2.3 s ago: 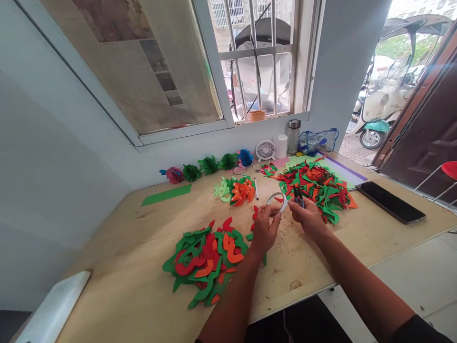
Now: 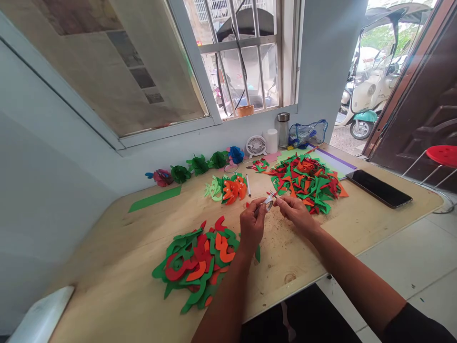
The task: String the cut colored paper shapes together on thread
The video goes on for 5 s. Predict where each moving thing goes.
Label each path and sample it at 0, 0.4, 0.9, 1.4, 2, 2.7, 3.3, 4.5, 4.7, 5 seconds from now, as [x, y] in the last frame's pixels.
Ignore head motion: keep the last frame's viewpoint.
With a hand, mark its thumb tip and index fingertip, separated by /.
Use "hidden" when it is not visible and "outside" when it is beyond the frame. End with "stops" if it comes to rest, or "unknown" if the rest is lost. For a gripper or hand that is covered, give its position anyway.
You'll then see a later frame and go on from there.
right hand: [277, 200]/[277, 210] [277, 200]/[278, 210] [275, 204]/[275, 208] [275, 203]/[273, 207] [276, 203]/[274, 205] [274, 204]/[273, 208] stops

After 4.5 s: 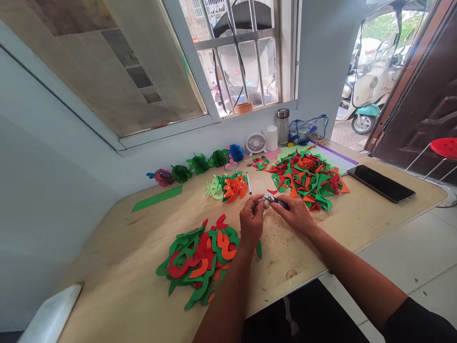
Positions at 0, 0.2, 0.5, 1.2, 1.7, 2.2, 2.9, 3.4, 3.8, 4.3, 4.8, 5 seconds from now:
thin white tape roll: [266, 204] [266, 204] [266, 206] [266, 205] [266, 206] [267, 207] [266, 199] [272, 211] stops
small blue-handled scissors: [278, 201] [279, 201] [279, 201] [280, 200] [279, 201] [280, 201] [283, 198] [279, 201] [274, 206] [274, 208] [273, 210] [276, 204]
left hand: [263, 202]/[265, 196] [264, 203]/[265, 196] [265, 204]/[266, 196] [265, 203]/[265, 198] [266, 203]/[266, 198] [266, 204]/[267, 198] [281, 207]/[280, 200] [262, 199]/[268, 198] [260, 198]/[266, 201] [263, 200]/[264, 204] [257, 198]/[259, 201] [253, 197]/[256, 198]
right hand: [272, 205]/[274, 208] [273, 205]/[274, 209] [274, 204]/[273, 206] [273, 203]/[276, 203] [272, 204]/[274, 207] [274, 203]/[276, 205] [278, 199]/[282, 199] [273, 206]/[276, 200] [269, 211]/[272, 206] [268, 214]/[272, 209] [268, 214]/[272, 210] [273, 209]/[278, 207]

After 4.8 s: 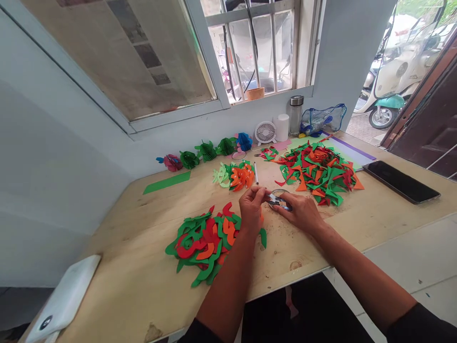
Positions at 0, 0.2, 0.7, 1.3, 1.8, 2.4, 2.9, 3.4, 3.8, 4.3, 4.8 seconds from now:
small blue-handled scissors: [280, 202] [284, 196] [288, 199] [303, 202] stops
red wavy paper cutout: [257, 200] [257, 200] [257, 200] [257, 200] [257, 200] [257, 200] [257, 200] [257, 200] [259, 204] [275, 213] [284, 242]
left hand: [265, 188]/[267, 192] [261, 188]/[264, 189] [261, 189]/[264, 190] [270, 190]/[271, 192] [280, 196]/[283, 196] [270, 192]/[272, 191] [256, 194]/[256, 188] [257, 209]/[258, 196] [255, 207]/[252, 193] [267, 225]/[266, 205] [282, 260]/[278, 239]
right hand: [276, 206]/[279, 202] [280, 201]/[285, 200] [288, 199]/[295, 202] [287, 195]/[288, 199] [284, 197]/[283, 201] [285, 197]/[288, 201] [291, 190]/[290, 192] [291, 193]/[289, 194] [292, 194]/[289, 195] [285, 197]/[281, 192] [283, 229]/[283, 209]

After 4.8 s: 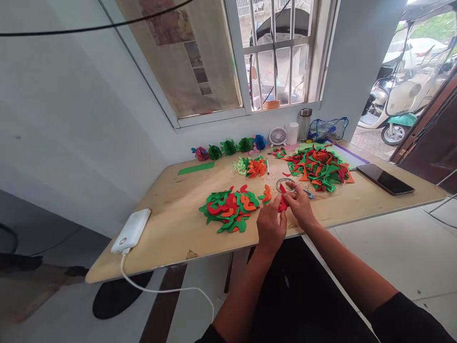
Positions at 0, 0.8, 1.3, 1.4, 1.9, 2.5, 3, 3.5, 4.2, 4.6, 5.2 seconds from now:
red wavy paper cutout: [283, 200] [276, 227] [278, 223] [278, 222] [273, 211] [277, 205] [279, 209] [278, 212] [275, 215] [275, 212] [276, 208]
left hand: [280, 211]/[279, 195] [272, 211]/[263, 201] [275, 209]/[265, 198] [276, 208]/[265, 199] [270, 202]/[263, 195] [274, 204]/[271, 191] [276, 207]/[275, 195] [275, 208]/[273, 197] [273, 206]/[267, 200] stops
right hand: [283, 194]/[285, 184] [279, 222]/[279, 206] [281, 223]/[280, 210] [281, 221]/[280, 209] [282, 213]/[278, 206] [280, 208]/[281, 213] [281, 209]/[284, 214] [281, 212]/[283, 216] [279, 210]/[277, 212] [279, 210]/[274, 209] [279, 210]/[275, 209]

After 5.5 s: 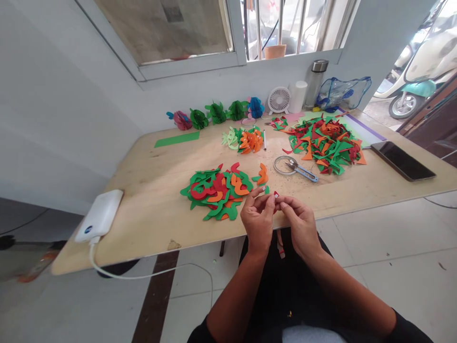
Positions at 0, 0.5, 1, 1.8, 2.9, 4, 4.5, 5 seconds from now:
red wavy paper cutout: [276, 199] [273, 198] [275, 208] [282, 211] [293, 225] [291, 240] stops
left hand: [273, 196]/[265, 189] [269, 198]/[265, 190] [272, 198]/[263, 189] [280, 205]/[272, 192] [292, 219]/[283, 192] [290, 229]/[289, 199] [293, 231]/[291, 202] [294, 232]/[294, 204]
right hand: [280, 204]/[274, 202] [278, 206]/[271, 203] [286, 201]/[281, 198] [289, 196]/[287, 200] [294, 197]/[292, 192] [295, 201]/[287, 202] [295, 200]/[295, 206] [295, 201]/[296, 207]

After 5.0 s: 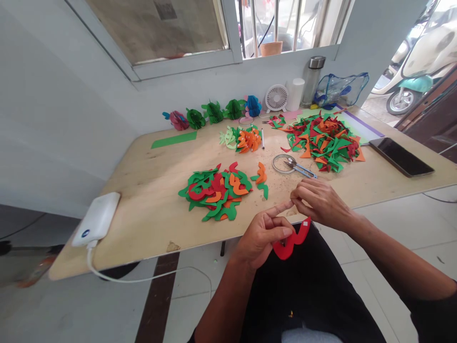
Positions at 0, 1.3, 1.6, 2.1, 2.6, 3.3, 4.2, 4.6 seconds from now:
red wavy paper cutout: [293, 240] [284, 206] [283, 204] [282, 211] [280, 214] [279, 215] [286, 209] [281, 202]
left hand: [294, 231]/[293, 203] [282, 207]/[275, 197] [282, 208]/[285, 204] [283, 204]/[286, 203] [282, 203]/[283, 207] [281, 205]/[281, 208] [284, 209]/[289, 206] [279, 206]/[275, 195]
right hand: [294, 200]/[296, 206] [288, 200]/[286, 206] [288, 200]/[286, 204] [287, 204]/[283, 205] [287, 205]/[281, 205] [288, 209]/[280, 207] [290, 204]/[289, 208] [291, 204]/[291, 209]

